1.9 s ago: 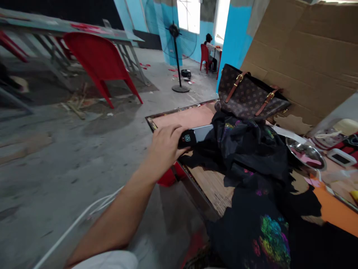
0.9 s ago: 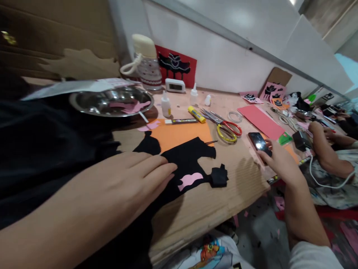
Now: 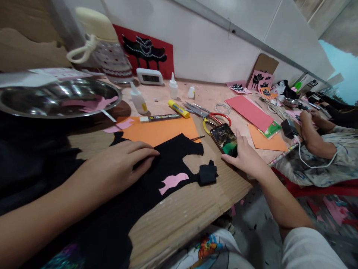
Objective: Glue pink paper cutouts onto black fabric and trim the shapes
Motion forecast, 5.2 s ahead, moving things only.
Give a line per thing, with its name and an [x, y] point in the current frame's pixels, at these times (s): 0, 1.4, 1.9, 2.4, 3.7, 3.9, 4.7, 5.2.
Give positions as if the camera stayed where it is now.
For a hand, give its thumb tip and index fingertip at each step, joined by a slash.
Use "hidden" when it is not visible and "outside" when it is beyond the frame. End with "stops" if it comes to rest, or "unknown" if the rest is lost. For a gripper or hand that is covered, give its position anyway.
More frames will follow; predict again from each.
black smartphone: [225, 140] [224, 148] [226, 147] [229, 145] [246, 135] [248, 134] [249, 137] [249, 137]
right hand: [222, 157]/[233, 129] [216, 172]/[234, 135] [223, 163]/[236, 136] [225, 162]/[239, 135] unknown

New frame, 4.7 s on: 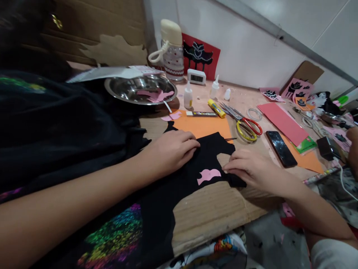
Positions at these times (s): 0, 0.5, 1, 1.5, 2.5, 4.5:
black fabric with colorful print: [95, 153] [95, 153] [98, 165] [89, 154] [93, 152] [134, 156]
metal tweezers: [230, 139] [230, 139] hidden hidden [230, 139] [234, 132]
left hand: [196, 148]/[199, 148] [194, 190]/[201, 170] [190, 196]/[202, 164] [193, 196]/[201, 162] [191, 193]/[200, 163] unknown
right hand: [230, 168]/[223, 173] [213, 167]/[204, 162] [219, 144]/[217, 135] [224, 141]/[223, 140] [231, 142]/[234, 144] [227, 167]/[220, 174]

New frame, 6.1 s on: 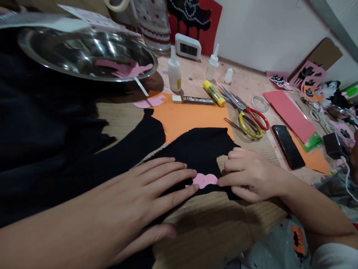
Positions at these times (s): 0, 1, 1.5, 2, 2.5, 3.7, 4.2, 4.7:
black fabric with colorful print: [73, 168] [9, 153] outside hidden hidden hidden hidden hidden
pink paper cutout: [204, 180] [202, 177] [202, 177] [198, 178] [189, 175] [213, 123] [214, 109] [207, 117]
scissors with red and yellow handles: [246, 113] [243, 113] [254, 106] [261, 97] [251, 124] [257, 118] [266, 113] [260, 111]
left hand: [177, 225]/[203, 189] [207, 150]/[204, 149] [207, 140]/[202, 136] [237, 92]/[219, 103] [226, 71]/[205, 91] [234, 173]/[220, 152] [230, 102]/[216, 112] [235, 125]/[220, 123]
right hand: [227, 179]/[219, 187] [248, 125]/[245, 114] [252, 116]/[257, 99] [246, 98]/[232, 99] [220, 145]/[222, 120] [229, 127]/[237, 113] [230, 126]/[241, 115] [224, 131]/[237, 117]

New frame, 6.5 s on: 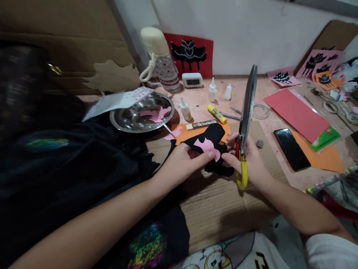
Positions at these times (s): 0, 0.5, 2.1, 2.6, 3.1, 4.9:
black fabric with colorful print: [112, 172] [102, 179] outside [6, 198] [12, 195] [25, 193]
pink paper cutout: [207, 147] [205, 146] [151, 107] [161, 114] [164, 116] [164, 114]
scissors with red and yellow handles: [243, 138] [244, 141] hidden hidden [214, 167] hidden
left hand: [221, 153]/[215, 149] [219, 153]/[213, 149] [153, 103]/[164, 112] [160, 107]/[173, 119] [166, 112]/[178, 121] [171, 104]/[173, 118]

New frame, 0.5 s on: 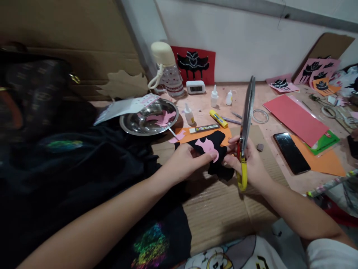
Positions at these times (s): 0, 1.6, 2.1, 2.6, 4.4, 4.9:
black fabric with colorful print: [117, 176] [43, 187] [54, 184] [58, 182] [63, 183] [63, 181]
pink paper cutout: [208, 148] [164, 113] [171, 119] [174, 121] [173, 119] [178, 120]
scissors with red and yellow handles: [244, 143] hidden hidden [216, 168] hidden hidden
left hand: [221, 155]/[216, 151] [167, 110]/[174, 117] [172, 113]/[180, 124] [176, 117]/[185, 125] [180, 110]/[180, 122] [187, 118]/[187, 127]

